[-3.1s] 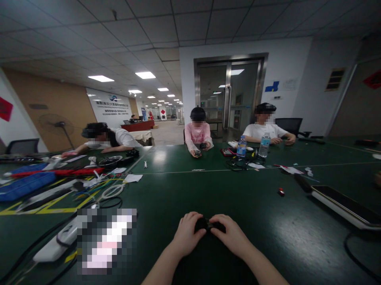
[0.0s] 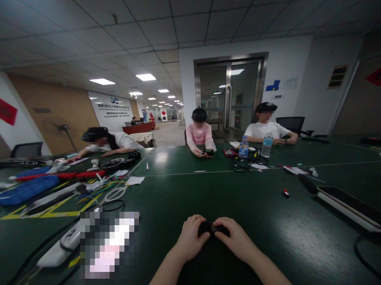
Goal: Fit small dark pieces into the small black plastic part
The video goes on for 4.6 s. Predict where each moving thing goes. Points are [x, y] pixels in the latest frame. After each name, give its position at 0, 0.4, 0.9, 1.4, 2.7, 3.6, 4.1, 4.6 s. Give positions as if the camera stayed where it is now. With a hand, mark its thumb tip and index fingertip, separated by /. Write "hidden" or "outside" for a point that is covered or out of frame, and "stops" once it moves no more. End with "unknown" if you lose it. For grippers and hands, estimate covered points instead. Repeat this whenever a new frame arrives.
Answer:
small round dark piece: hidden hidden [221, 214] [226, 209] [229, 208] [216, 218] hidden hidden
right hand: [217, 233]/[212, 227] [216, 231]/[213, 226] [222, 219]/[219, 211] [227, 212]/[226, 206] [231, 208]/[230, 205] [218, 224]/[216, 214] [216, 235]/[210, 228] [217, 236]/[211, 227]

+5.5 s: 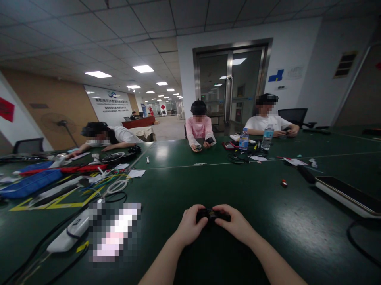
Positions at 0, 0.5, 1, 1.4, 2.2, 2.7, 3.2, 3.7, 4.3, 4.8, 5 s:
left hand: [205, 219]/[206, 210] [210, 218]/[207, 203] [209, 216]/[209, 208] [209, 216]/[209, 208] [208, 216]/[209, 209] [209, 216]/[209, 208] [210, 216]/[209, 209] [210, 217]/[209, 208] [211, 221]/[207, 202] [211, 221]/[209, 209] [211, 221]/[209, 209]

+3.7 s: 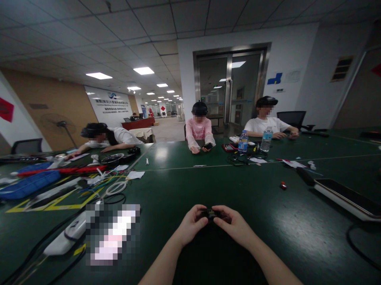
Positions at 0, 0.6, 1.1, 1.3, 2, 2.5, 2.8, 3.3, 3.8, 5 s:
right hand: [214, 219]/[211, 209] [214, 220]/[211, 209] [212, 220]/[209, 214] [213, 221]/[209, 214] [213, 220]/[210, 213] [214, 219]/[210, 212] [213, 219]/[210, 214] stops

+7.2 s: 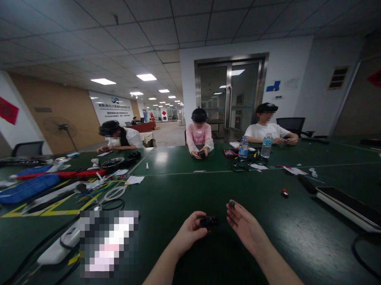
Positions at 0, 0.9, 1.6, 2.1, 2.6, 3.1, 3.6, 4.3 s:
small black plastic part: [209, 222] [210, 222] [209, 224] [210, 225] [211, 223] [213, 227] stops
small round dark piece: [232, 204] [233, 204] [212, 221] hidden hidden hidden hidden hidden
right hand: [235, 205]/[230, 202] [235, 203]/[233, 202] [216, 227]/[211, 219] [216, 232]/[210, 227] [217, 231]/[210, 218] [219, 230]/[212, 227] [217, 234]/[212, 226] [217, 234]/[212, 225]

